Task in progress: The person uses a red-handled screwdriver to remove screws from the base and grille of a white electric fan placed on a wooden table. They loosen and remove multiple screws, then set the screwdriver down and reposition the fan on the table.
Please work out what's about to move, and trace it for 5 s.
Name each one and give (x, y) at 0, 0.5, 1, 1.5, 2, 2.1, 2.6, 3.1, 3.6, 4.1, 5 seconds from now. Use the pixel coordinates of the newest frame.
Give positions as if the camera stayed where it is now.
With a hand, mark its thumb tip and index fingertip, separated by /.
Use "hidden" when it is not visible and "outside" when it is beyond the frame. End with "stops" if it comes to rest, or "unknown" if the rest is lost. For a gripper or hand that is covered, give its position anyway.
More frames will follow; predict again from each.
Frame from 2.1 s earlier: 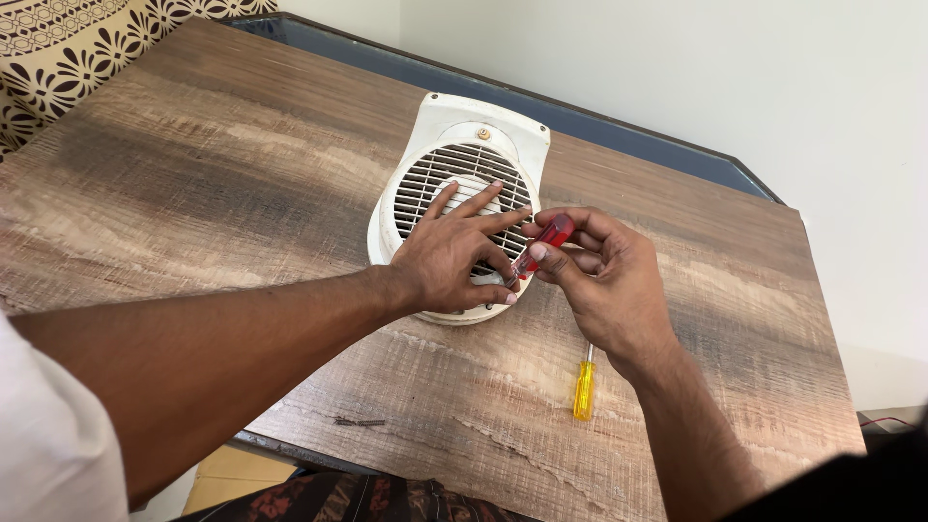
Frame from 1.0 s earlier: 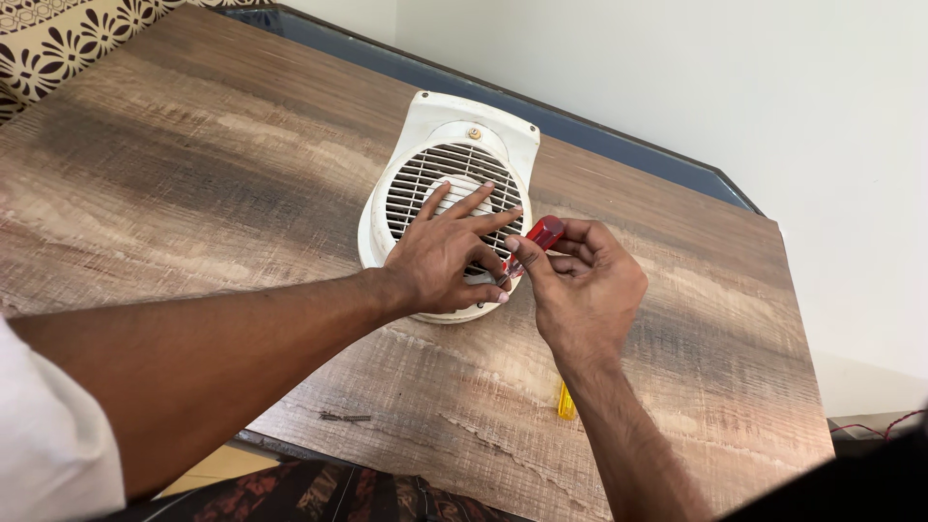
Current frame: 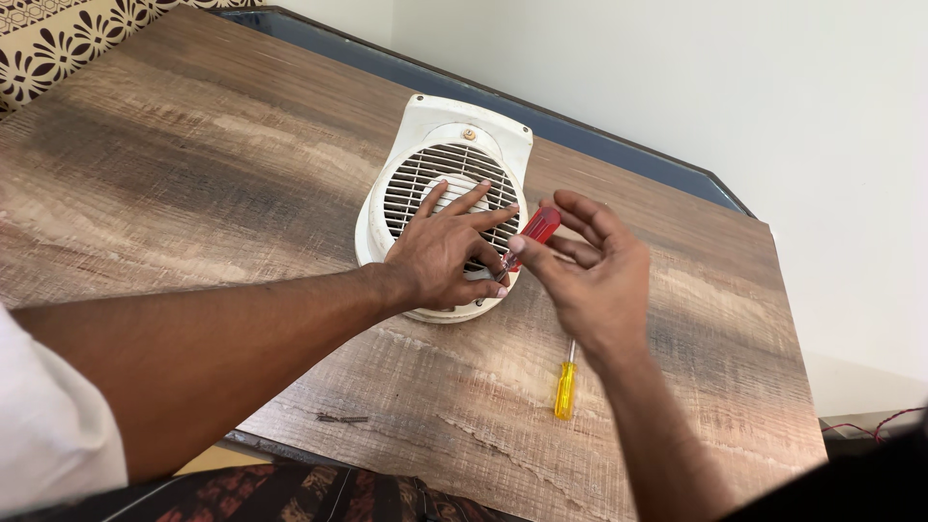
white electric fan: (447, 210) (445, 209) (445, 211) (444, 211) (444, 210) (444, 211) (445, 209) (441, 210) (439, 211) (440, 216) (467, 218)
red-handled screwdriver: (523, 245) (521, 249) (523, 248) (522, 245) (522, 244) (522, 244) (521, 243) (527, 243) (530, 242) (551, 240) (544, 256)
left hand: (501, 304)/(492, 289) (500, 304)/(489, 292) (499, 305)/(492, 290) (501, 304)/(492, 288) (501, 304)/(494, 288) (500, 304)/(493, 288) (503, 303)/(493, 287) (506, 297)/(495, 284) (513, 297)/(498, 283) (508, 300)/(503, 284) (419, 248)/(453, 210)
right hand: (517, 246)/(555, 200) (537, 246)/(538, 212) (530, 243)/(541, 220) (529, 237)/(545, 216) (531, 235)/(547, 216) (529, 235)/(545, 216) (532, 235)/(550, 217) (538, 230)/(555, 215) (540, 228)/(558, 214) (567, 223)/(584, 206) (572, 225)/(584, 210)

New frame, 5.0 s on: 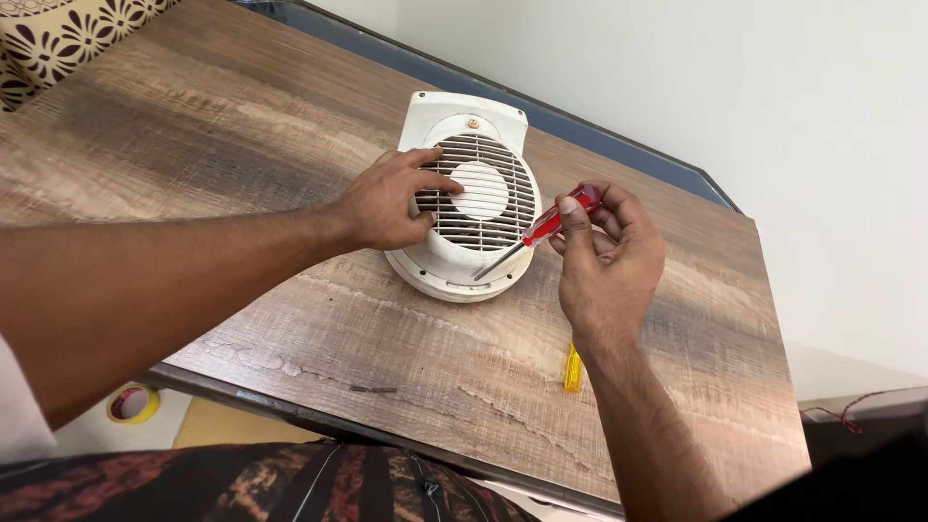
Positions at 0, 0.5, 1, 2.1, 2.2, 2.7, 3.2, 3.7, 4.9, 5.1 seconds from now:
white electric fan: (467, 199) (448, 198) (442, 195) stops
red-handled screwdriver: (539, 231) (518, 232) (507, 238) stops
left hand: (420, 226)/(454, 192) (459, 245)/(462, 207) (474, 275)/(491, 249) (481, 291)/(474, 270) stops
right hand: (567, 200)/(579, 188) (546, 207)/(556, 195) (525, 227)/(531, 199) (515, 236)/(530, 218) (516, 236)/(532, 222) (516, 229)/(536, 215) (519, 230)/(536, 214) (519, 221)/(544, 226) (517, 229)/(529, 202) (521, 230)/(529, 206)

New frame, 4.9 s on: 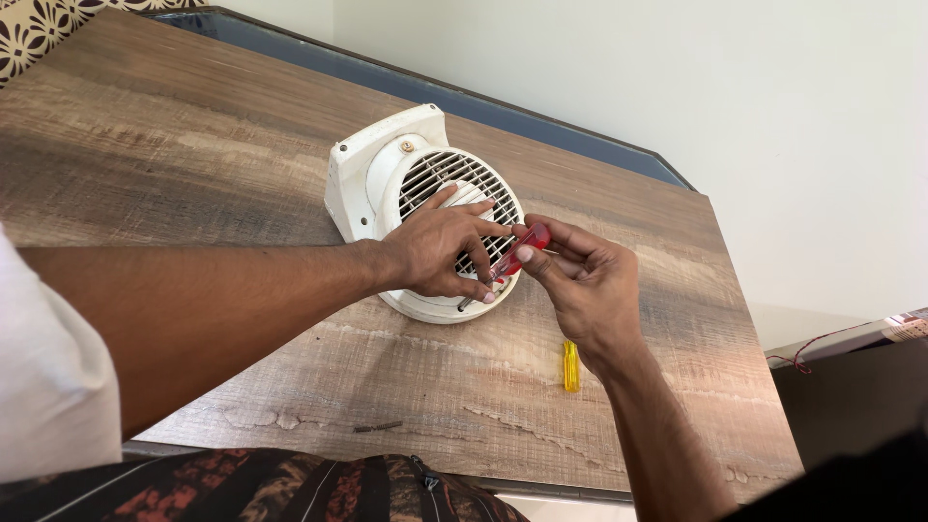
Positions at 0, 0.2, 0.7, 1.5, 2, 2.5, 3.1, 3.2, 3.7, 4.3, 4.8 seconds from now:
left hand: (486, 313)/(471, 296) (486, 312)/(471, 295) (486, 311)/(473, 295) (486, 311)/(474, 296) (485, 311)/(474, 294) (485, 311)/(476, 296) (487, 309)/(478, 294) (485, 309)/(475, 295) (483, 311)/(473, 295) (478, 314)/(468, 294) (466, 313)/(477, 294)
right hand: (522, 256)/(527, 225) (525, 255)/(527, 229) (521, 249)/(529, 229) (522, 246)/(539, 236) (521, 242)/(544, 234) (522, 242)/(544, 236) (525, 235)/(550, 238) (523, 236)/(548, 239) (520, 237)/(544, 238) (511, 238)/(539, 240) (534, 222)/(560, 224)

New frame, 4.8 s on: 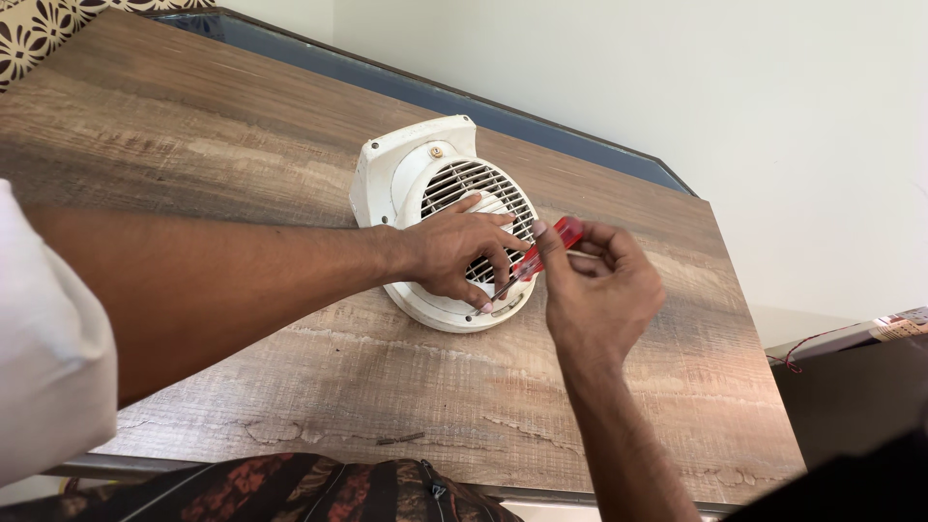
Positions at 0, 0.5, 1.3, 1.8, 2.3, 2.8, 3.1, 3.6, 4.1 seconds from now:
white electric fan: (447, 225) (452, 226) (457, 234) (445, 242) (447, 248) (445, 247) (445, 250) (443, 250) (451, 249)
red-handled screwdriver: (534, 261) (547, 255) (546, 258) (517, 251) (502, 242) (497, 240) (499, 237) (497, 235) (488, 245)
left hand: (477, 319)/(488, 300) (424, 273)/(468, 215) (420, 244)/(468, 210) (425, 262)/(456, 236) (437, 297)/(449, 280) (455, 300)/(446, 284) (453, 295)/(444, 286) (452, 294)/(440, 285) (452, 300)/(445, 290)
right hand: (549, 230)/(574, 232) (577, 220)/(589, 216) (570, 230)/(581, 216) (542, 227)/(553, 208) (518, 219)/(528, 200) (508, 226)/(515, 204) (510, 217)/(517, 196) (508, 220)/(518, 199) (487, 233)/(502, 217)

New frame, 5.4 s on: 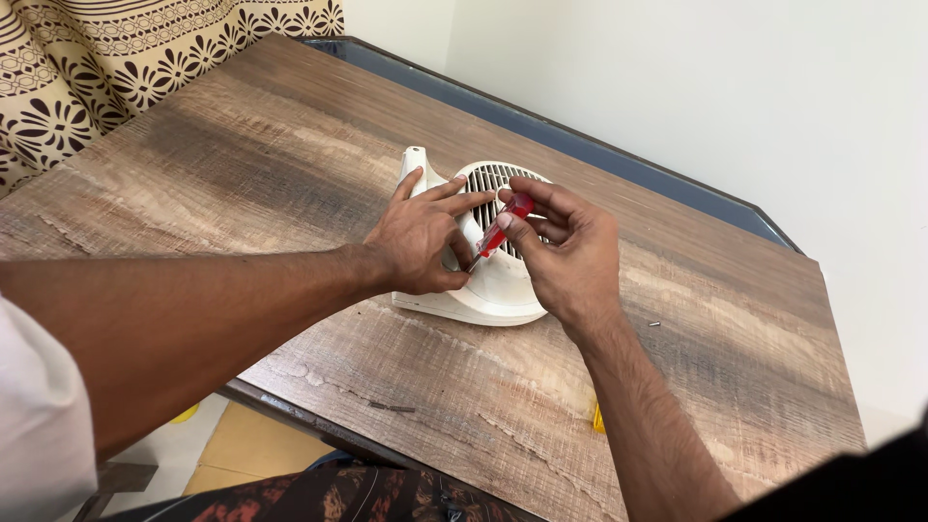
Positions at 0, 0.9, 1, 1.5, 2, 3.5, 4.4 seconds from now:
white electric fan: (473, 242) (472, 243) (472, 244) (470, 236) (466, 233) (430, 219) (431, 225)
red-handled screwdriver: (497, 232) (497, 232) (496, 231) (499, 227) (502, 232) (505, 209) (506, 226)
left hand: (455, 281)/(455, 278) (455, 283)/(459, 276) (456, 283)/(460, 276) (458, 282)/(458, 278) (462, 281)/(465, 278) (485, 270)/(479, 254) (484, 278)/(478, 261)
right hand: (503, 222)/(512, 184) (495, 211)/(520, 201) (495, 206)/(520, 199) (498, 200)/(525, 198) (500, 205)/(533, 207) (504, 206)/(520, 192) (478, 225)/(515, 208)

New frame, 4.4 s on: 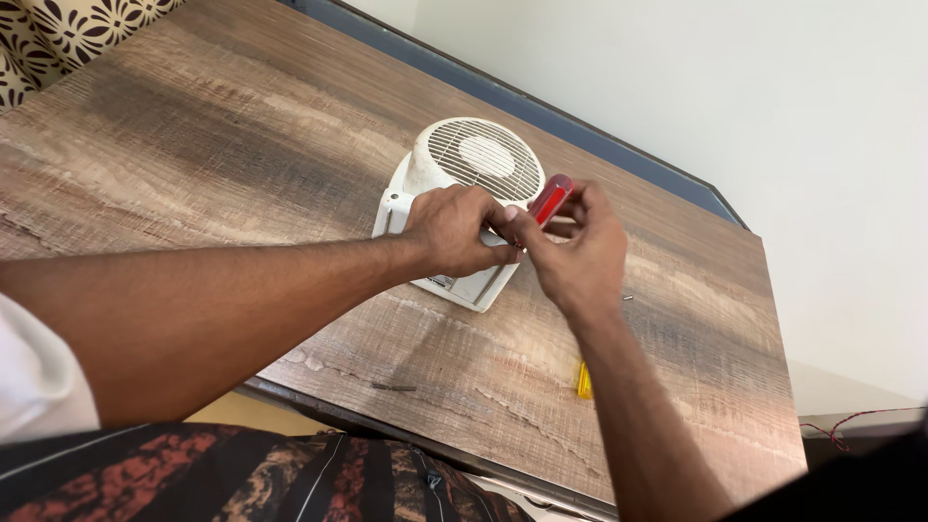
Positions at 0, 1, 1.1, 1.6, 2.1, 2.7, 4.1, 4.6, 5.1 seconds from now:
right hand: (515, 212)/(548, 196) (522, 221)/(537, 198) (522, 222)/(541, 204) (524, 217)/(547, 211) (529, 214)/(546, 204) (515, 200)/(555, 211) (500, 175)/(549, 202) (503, 174)/(549, 209) (518, 174)/(543, 215)

